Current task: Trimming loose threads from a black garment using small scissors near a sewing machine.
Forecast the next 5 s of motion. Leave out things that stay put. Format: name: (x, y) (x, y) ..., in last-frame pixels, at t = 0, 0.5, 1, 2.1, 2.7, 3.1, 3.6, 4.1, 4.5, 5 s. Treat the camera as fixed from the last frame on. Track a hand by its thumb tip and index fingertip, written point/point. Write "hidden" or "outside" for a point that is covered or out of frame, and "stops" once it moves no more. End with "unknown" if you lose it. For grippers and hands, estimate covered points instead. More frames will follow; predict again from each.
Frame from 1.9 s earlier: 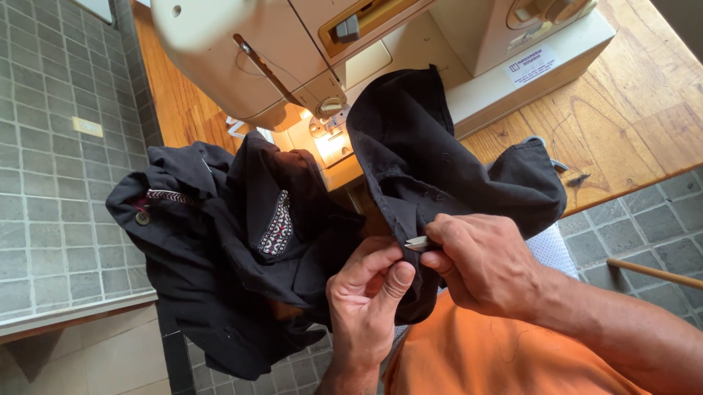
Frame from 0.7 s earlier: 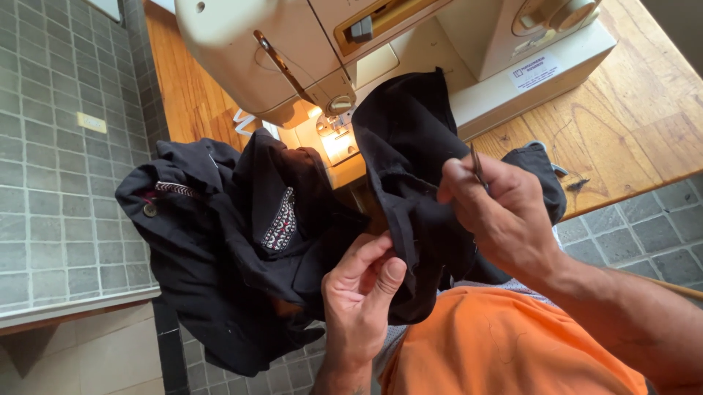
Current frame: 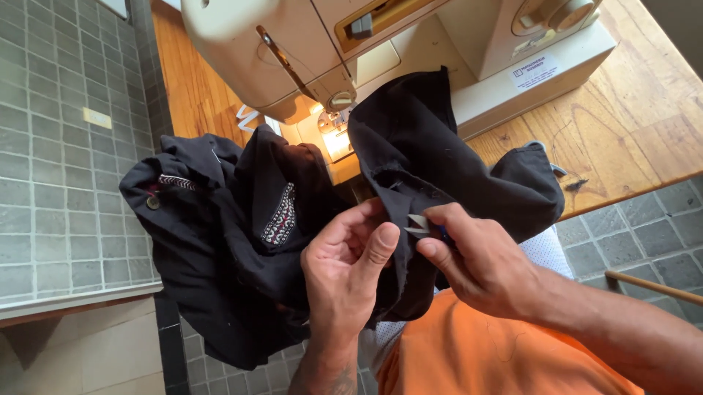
small blue-handled thread snips: (428, 227) (415, 209) (405, 212) (403, 207) (398, 216) (391, 216) (400, 212) (398, 206) (388, 208) (391, 208)
left hand: (392, 229)/(386, 201) (386, 227)/(382, 209) (388, 235)/(385, 217) (364, 246)/(368, 214) (366, 255)/(371, 223) (370, 253)/(373, 226) (370, 254)/(378, 221) (360, 253)/(375, 207) (367, 254)/(375, 209) (369, 254)/(376, 208)
right hand: (424, 246)/(425, 225) (419, 228)/(417, 204) (410, 226)/(412, 221) (405, 225)/(398, 197) (408, 234)/(396, 207) (400, 233)/(394, 207) (410, 229)/(402, 204) (406, 222)/(400, 200) (395, 222)/(395, 202) (398, 224)/(396, 206)

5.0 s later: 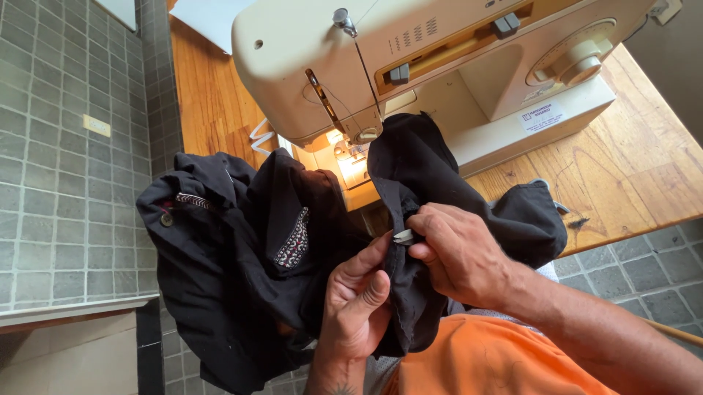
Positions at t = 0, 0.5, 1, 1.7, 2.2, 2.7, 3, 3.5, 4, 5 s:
small blue-handled thread snips: (409, 237) (405, 240) (412, 242) (407, 243) (450, 225) (471, 278) (484, 246) (425, 257) (422, 259) (439, 216)
left hand: (384, 280)/(390, 235) (394, 267)/(397, 239) (388, 265)/(397, 238) (386, 269)/(390, 235) (387, 269)/(393, 234) (398, 284)/(399, 259) (398, 285)/(396, 259) (405, 288)/(412, 263) (413, 288)/(416, 261) (428, 295)/(413, 240)
right hand: (417, 253)/(412, 234) (412, 256)/(409, 236) (420, 256)/(414, 237) (416, 262)/(415, 238) (403, 229)/(408, 227) (416, 283)/(424, 251) (436, 241)/(434, 238) (434, 275)/(426, 252) (432, 275)/(423, 253) (409, 235)/(428, 245)

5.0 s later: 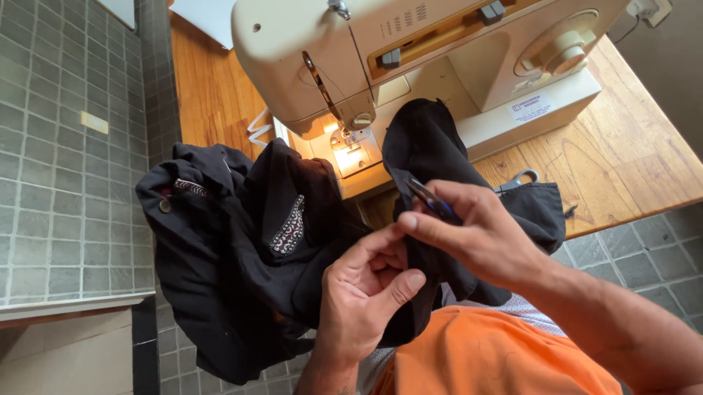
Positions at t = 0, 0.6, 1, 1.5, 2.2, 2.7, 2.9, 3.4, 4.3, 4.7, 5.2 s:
black garment with patterned trim: (341, 230) (354, 241) (358, 231) (345, 228) (338, 230) (335, 227) (339, 227) (348, 237) (354, 227) (352, 232) (354, 235)
small blue-handled thread snips: (432, 201) (490, 135) (470, 146) (414, 240) (406, 247) (445, 256) (448, 257) (431, 258) (480, 253) (430, 262) (429, 260)
left hand: (421, 276)/(406, 224) (366, 286)/(358, 285) (350, 273)/(342, 275) (354, 290)/(344, 294) (354, 291)/(351, 293) (369, 286)/(366, 283) (370, 291)/(372, 283) (396, 284)/(392, 297) (395, 236)/(405, 242) (395, 258)/(401, 265) (409, 264)/(411, 276)
right hand: (402, 219)/(421, 229) (460, 142)/(469, 155) (478, 161)/(460, 161) (419, 256)/(420, 230) (413, 262)/(415, 244) (398, 274)/(402, 253) (399, 271)/(403, 270) (405, 264)/(385, 254) (453, 262)/(452, 240) (439, 281)/(435, 255) (438, 279)/(435, 256)

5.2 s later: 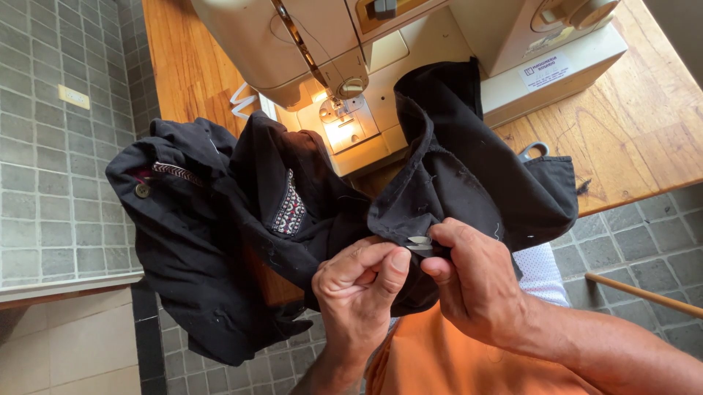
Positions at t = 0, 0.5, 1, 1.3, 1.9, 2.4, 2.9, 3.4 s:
small blue-handled thread snips: (425, 246) (445, 244) (430, 254) (431, 259) (458, 250) (486, 219) (456, 219) (473, 170)
left hand: (403, 251)/(405, 262) (415, 263)/(406, 258) (416, 267)/(406, 267) (418, 271)/(409, 269) (420, 287)/(410, 282) (377, 242)/(381, 244) (385, 278)/(389, 283) (359, 245)/(374, 226)
right hand: (434, 267)/(431, 240) (458, 263)/(446, 240) (439, 273)/(440, 251) (439, 277)/(439, 253) (420, 265)/(412, 251) (448, 208)/(443, 218) (421, 225)/(429, 231) (428, 175)/(445, 193)

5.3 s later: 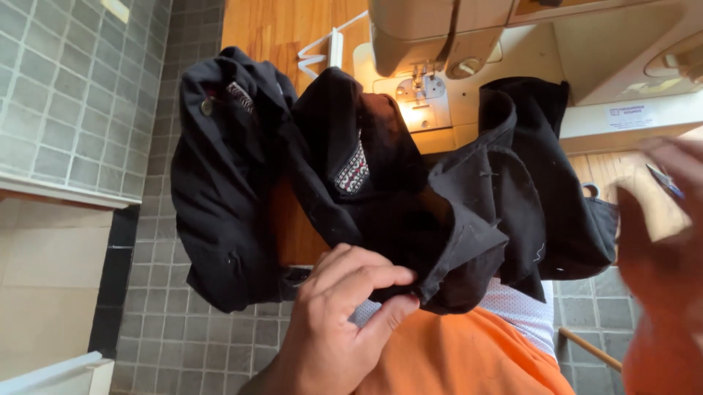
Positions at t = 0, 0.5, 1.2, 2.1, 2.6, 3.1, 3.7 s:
black garment with patterned trim: (379, 214) (362, 207) (384, 224) (378, 209) (383, 204) (397, 211) (387, 237)
left hand: (416, 293)/(409, 281) (387, 253)/(391, 239) (415, 289)/(404, 304) (423, 277)/(420, 263) (423, 243)/(424, 241) (407, 229)/(403, 215) (345, 207)/(355, 204)
right hand: (631, 184)/(641, 148) (450, 237)/(439, 232) (478, 257)/(483, 278) (444, 272)/(447, 259) (455, 249)/(459, 251) (451, 227)/(454, 236) (470, 310)/(468, 294)

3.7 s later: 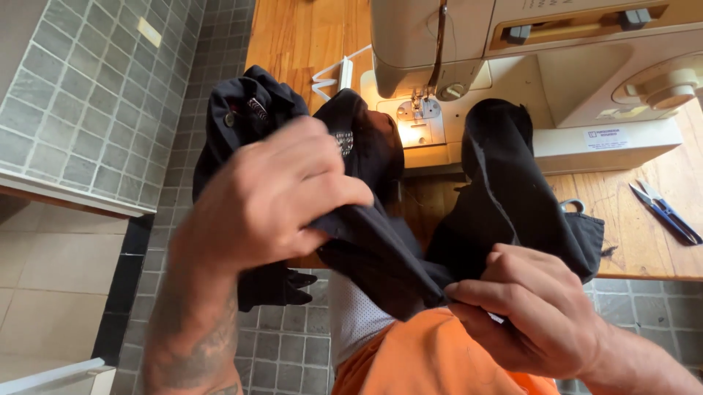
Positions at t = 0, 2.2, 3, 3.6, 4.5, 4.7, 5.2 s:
black garment with patterned trim: (384, 230) (448, 197) (450, 214) (401, 249) (422, 222) (362, 224) (339, 187)
left hand: (351, 201)/(358, 198) (381, 187)/(371, 130) (403, 234)/(350, 198) (101, 280)/(86, 244) (420, 185)/(403, 171) unknown

